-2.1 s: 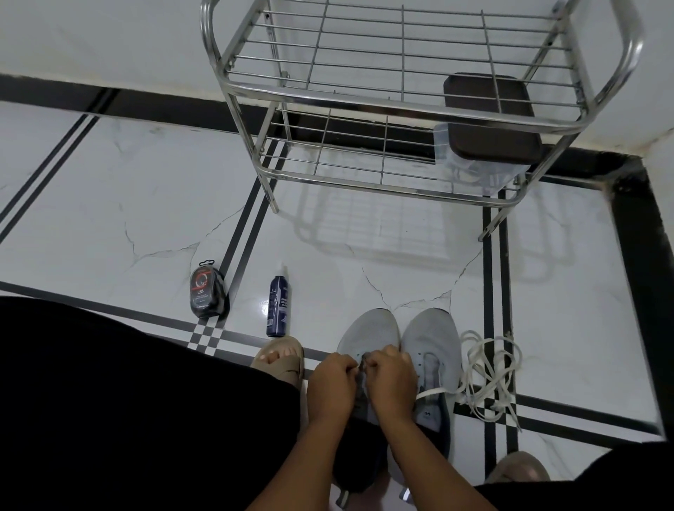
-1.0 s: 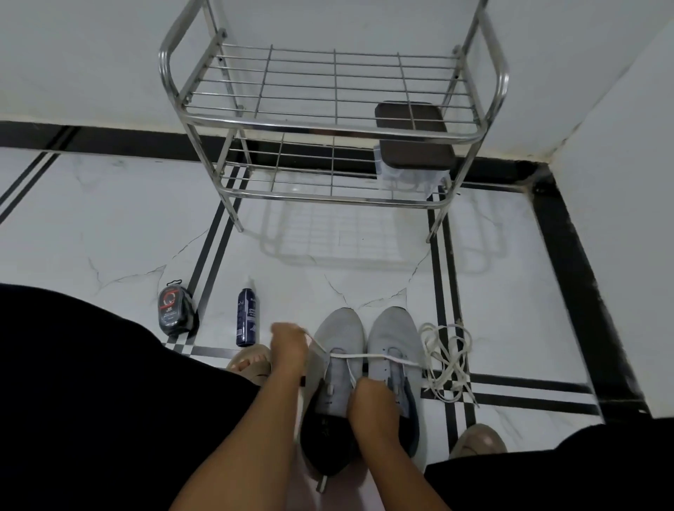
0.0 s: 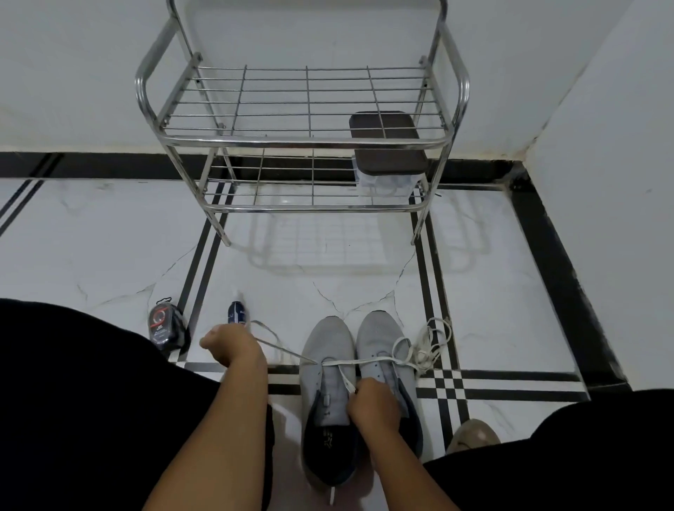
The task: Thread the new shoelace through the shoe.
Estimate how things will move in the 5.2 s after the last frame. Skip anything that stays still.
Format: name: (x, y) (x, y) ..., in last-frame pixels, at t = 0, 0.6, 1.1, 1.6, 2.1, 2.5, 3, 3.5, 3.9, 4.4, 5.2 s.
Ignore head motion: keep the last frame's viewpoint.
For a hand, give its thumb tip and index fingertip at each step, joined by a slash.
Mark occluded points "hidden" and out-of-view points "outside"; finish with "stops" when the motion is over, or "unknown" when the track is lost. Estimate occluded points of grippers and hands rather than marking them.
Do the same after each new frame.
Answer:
white shoelace: (332, 362) (322, 364) (319, 364) (352, 350) (356, 315) (357, 328) (348, 345) (328, 274) (319, 308) (320, 348) (293, 338)
left hand: (227, 329)/(234, 327) (295, 361)/(296, 366) (286, 366)/(279, 357) (332, 345)/(340, 338) (301, 339)/(298, 344) (363, 295)/(376, 296) (371, 295)/(378, 306) (302, 267)/(299, 275) (289, 282)/(292, 275) (346, 315)/(344, 320) (327, 362)/(328, 363)
right hand: (357, 393)/(355, 393) (356, 393)/(354, 392) (350, 392)/(352, 405) (366, 336)/(358, 336) (447, 263)/(442, 257) (374, 287)/(376, 297) (370, 281)/(372, 284) (401, 267)/(400, 270) (374, 287)/(369, 288) (361, 311)/(359, 310) (344, 368)/(351, 384)

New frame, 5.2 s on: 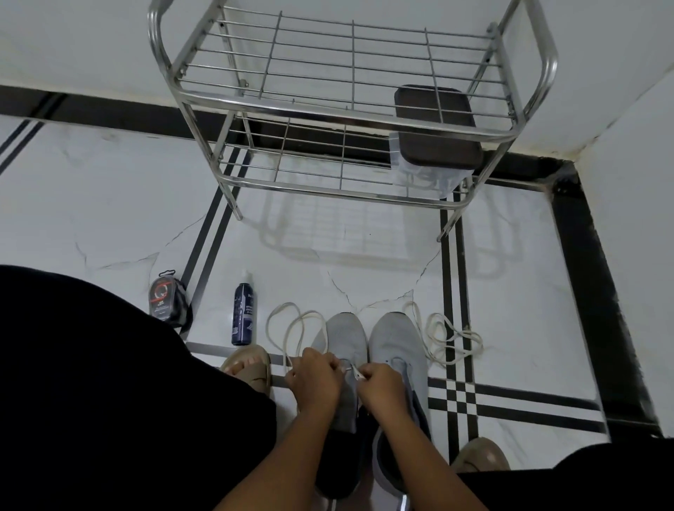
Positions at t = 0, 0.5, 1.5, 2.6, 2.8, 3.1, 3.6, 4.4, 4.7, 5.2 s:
white shoelace: (302, 332) (300, 335) (302, 334) (345, 375) (338, 368) (367, 364) (380, 356) (370, 363) (363, 375) (398, 309)
gray sneaker: (342, 406) (345, 401) (347, 404) (345, 433) (343, 434) (341, 436) (341, 425) (343, 426) outside outside
left hand: (337, 362)/(337, 363) (337, 358)/(341, 365) (337, 364)/(338, 364) (336, 389)/(308, 371) (328, 392)/(307, 376) (320, 389)/(309, 373) (321, 364)/(321, 366) (319, 362)/(311, 364) (318, 349)/(315, 354) (364, 188)/(351, 201)
right hand: (356, 372)/(362, 393) (357, 369)/(364, 387) (354, 382)/(352, 396) (436, 306)/(437, 302) (366, 374)/(366, 375) (499, 345)/(483, 341) (359, 366)/(360, 369) (360, 357)/(376, 354) (387, 324)/(372, 321) (495, 132)/(465, 139)

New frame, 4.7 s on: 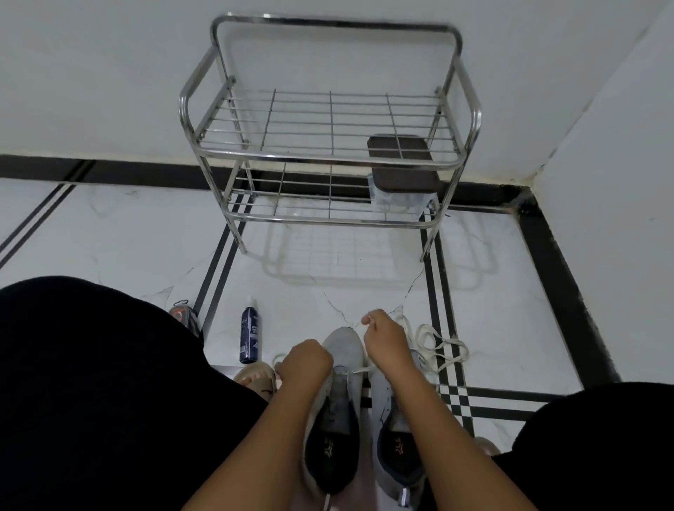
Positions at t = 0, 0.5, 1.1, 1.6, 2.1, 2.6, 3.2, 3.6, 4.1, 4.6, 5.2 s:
white shoelace: (358, 371) (367, 279) (392, 259) (389, 257) (369, 252) (376, 253) (377, 256) (371, 248) (378, 296) (347, 367) (332, 366)
gray sneaker: (336, 411) (336, 411) (336, 411) (336, 411) (336, 411) (336, 411) (336, 411) (336, 411) (336, 411) (336, 411) (328, 375)
left hand: (317, 352)/(315, 358) (336, 196)/(327, 204) (354, 48)/(340, 71) (404, 27)/outside (421, 23)/(417, 9) (431, 20)/(430, 13) (428, 23)/(433, 18) (421, 32)/(420, 37) (353, 92)/(354, 101) (299, 363)/(279, 356) (321, 384)/(325, 392)
right hand: (374, 322)/(362, 322) (413, 152)/(396, 158) outside outside outside outside outside outside (460, 74)/(452, 83) (371, 384)/(365, 393) (341, 368)/(334, 374)

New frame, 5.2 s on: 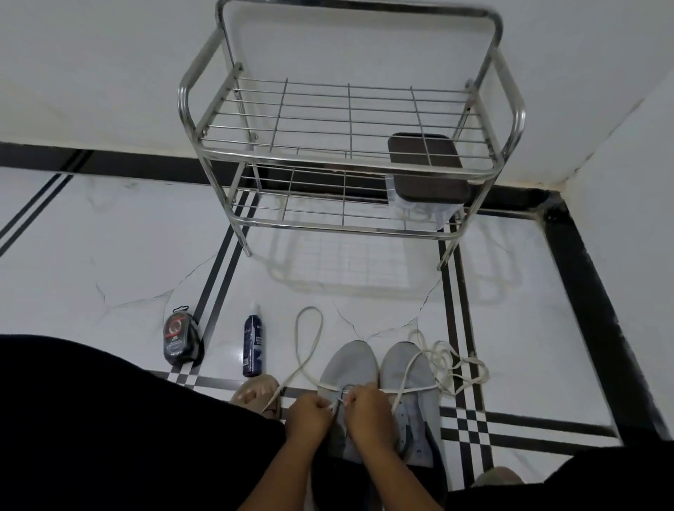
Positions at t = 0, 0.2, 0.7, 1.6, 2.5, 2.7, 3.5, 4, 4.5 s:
white shoelace: (342, 391) (340, 392) (334, 392) (341, 404) (319, 396) (331, 398) (314, 364) (345, 382) (358, 340)
gray sneaker: (344, 427) (344, 425) (342, 434) (354, 456) (350, 444) (351, 440) (350, 434) (347, 444) (347, 444)
left hand: (329, 410)/(334, 420) (329, 411)/(335, 418) (326, 400)/(329, 400) (333, 403)/(330, 408) (295, 397)/(289, 397) (317, 386)/(305, 392) (325, 368)/(325, 372) (380, 321)/(387, 336) (324, 347)/(319, 349)
right hand: (352, 394)/(344, 400) (355, 397)/(348, 398) (353, 403)/(345, 412) (381, 431)/(378, 429) (375, 424)/(377, 428) (377, 425)/(377, 427) (373, 427)/(376, 430) (398, 319)/(371, 330) (447, 317)/(439, 314)

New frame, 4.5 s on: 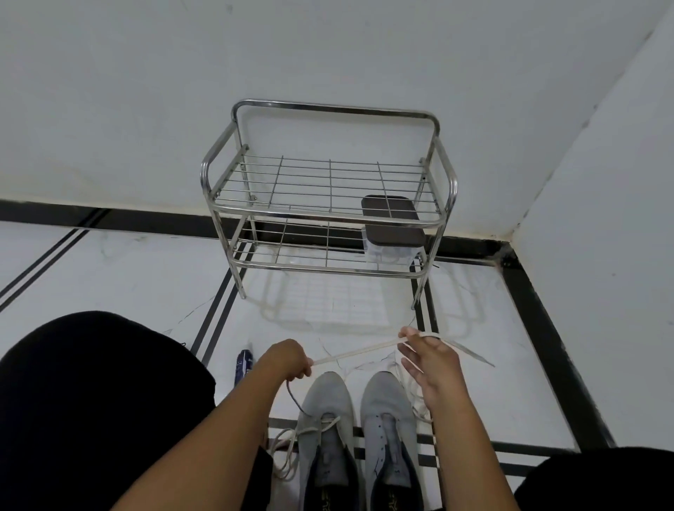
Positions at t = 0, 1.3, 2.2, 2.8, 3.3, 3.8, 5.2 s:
white shoelace: (337, 357) (327, 394) (321, 405) (321, 407) (348, 418) (341, 413) (369, 414)
left hand: (308, 366)/(304, 371) (355, 344)/(352, 351) (325, 427)/(328, 430) (329, 421)/(335, 424) (324, 435)/(298, 412) (329, 436)/(309, 427) (311, 438)/(305, 432)
right hand: (407, 332)/(401, 330) (360, 339)/(358, 342) (350, 434)/(345, 446) (351, 434)/(346, 439) (419, 379)/(413, 374) (354, 417)/(351, 426) (455, 392)/(456, 395)

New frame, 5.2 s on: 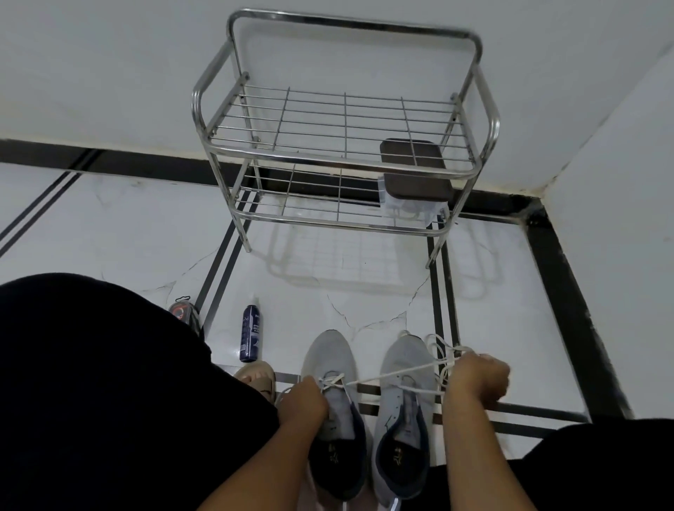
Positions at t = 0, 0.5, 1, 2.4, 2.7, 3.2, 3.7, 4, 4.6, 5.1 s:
white shoelace: (379, 376) (350, 386) (353, 383) (367, 323) (377, 376) (354, 375) (344, 381) (344, 384) (316, 390) (321, 386)
left hand: (319, 396)/(313, 389) (315, 385)/(315, 386) (311, 384)/(309, 384) (316, 368)/(304, 364) (340, 404)/(323, 398) (312, 401)/(314, 400) (314, 397)/(314, 396) (313, 395)/(315, 398) (238, 334)/(232, 336) (266, 360)/(263, 363)
right hand: (472, 360)/(472, 362) (351, 382)/(350, 386) (363, 380)/(359, 385) (448, 275)/(449, 258) (439, 288)/(434, 284) (335, 389)/(332, 395) (336, 388)/(331, 397) (335, 392)/(331, 397) (367, 413)/(369, 411) (364, 398)/(364, 398)

